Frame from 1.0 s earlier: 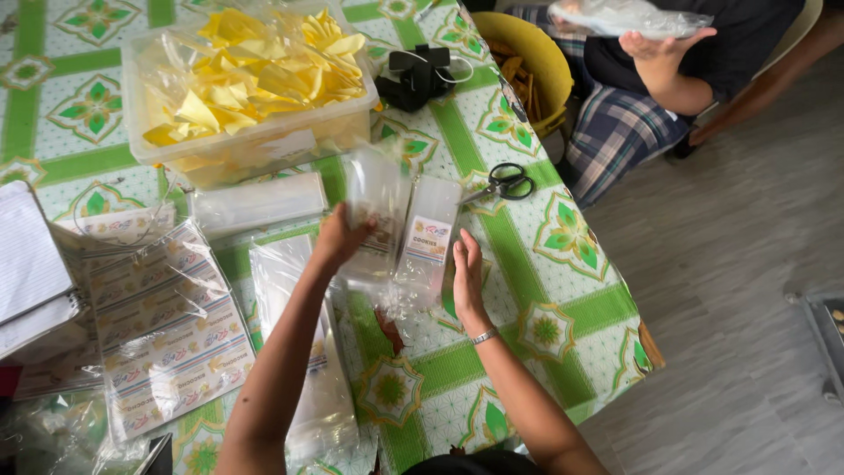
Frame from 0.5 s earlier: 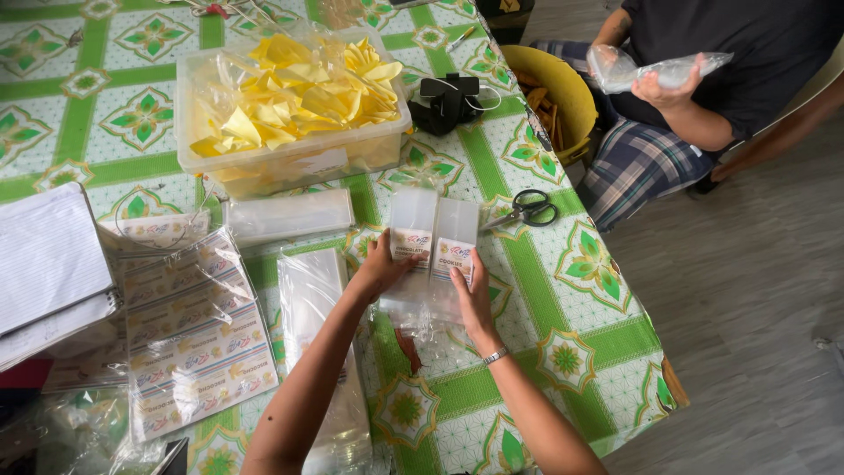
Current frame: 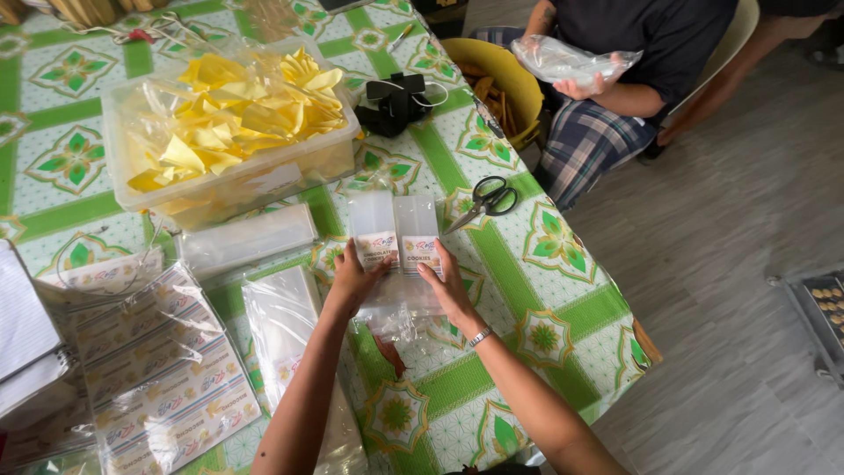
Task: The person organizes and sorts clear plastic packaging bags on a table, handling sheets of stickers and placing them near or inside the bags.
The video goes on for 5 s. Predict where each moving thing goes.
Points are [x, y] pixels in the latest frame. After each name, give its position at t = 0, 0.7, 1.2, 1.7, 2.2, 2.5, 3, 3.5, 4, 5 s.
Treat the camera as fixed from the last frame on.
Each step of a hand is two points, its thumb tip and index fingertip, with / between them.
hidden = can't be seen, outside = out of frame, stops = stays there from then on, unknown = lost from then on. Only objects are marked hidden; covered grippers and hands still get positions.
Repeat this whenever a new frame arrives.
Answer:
large stack of long clear labeled bags: [293, 363] [293, 363] [293, 363] [293, 363] [293, 363] [293, 363] [275, 401] [266, 313] [250, 366] [271, 315]
left hand: [392, 264]/[347, 239] [390, 259]/[345, 241] [380, 257]/[341, 240] [374, 253]/[344, 241] [350, 260]/[319, 239] [261, 385]/[232, 373] [294, 411]/[271, 404] outside/[272, 399] [284, 451]/[310, 392] [259, 453]/[248, 430]
right hand: [421, 266]/[437, 240] [421, 259]/[432, 235] [444, 255]/[446, 232] [443, 256]/[440, 237] [465, 265]/[467, 248] [401, 378]/[395, 371] [306, 404]/[311, 388] [323, 390]/[317, 326] [300, 418]/[300, 365] [322, 301]/[309, 296]

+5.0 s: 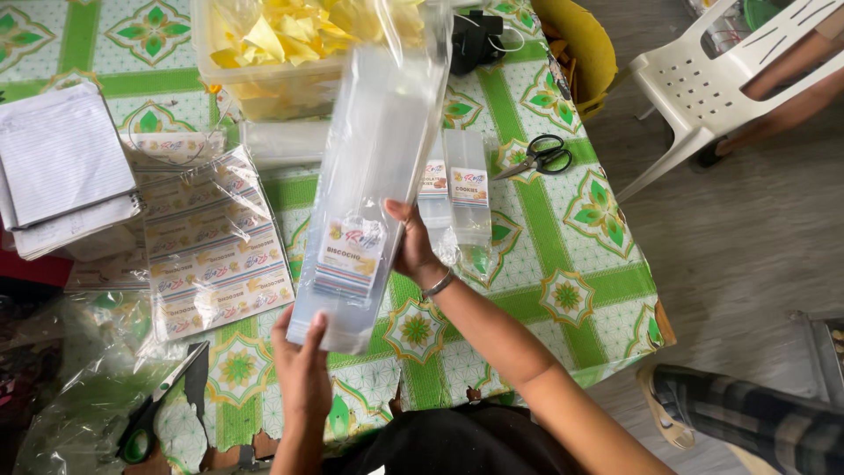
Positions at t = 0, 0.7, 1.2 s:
large stack of long clear labeled bags: [369, 191] [334, 236] [338, 226]
left hand: [320, 320]/[306, 303] [301, 356]/[298, 345] [323, 324]/[316, 324]
right hand: [393, 206]/[376, 202] [334, 229]/[366, 200] [378, 325]/[382, 336]

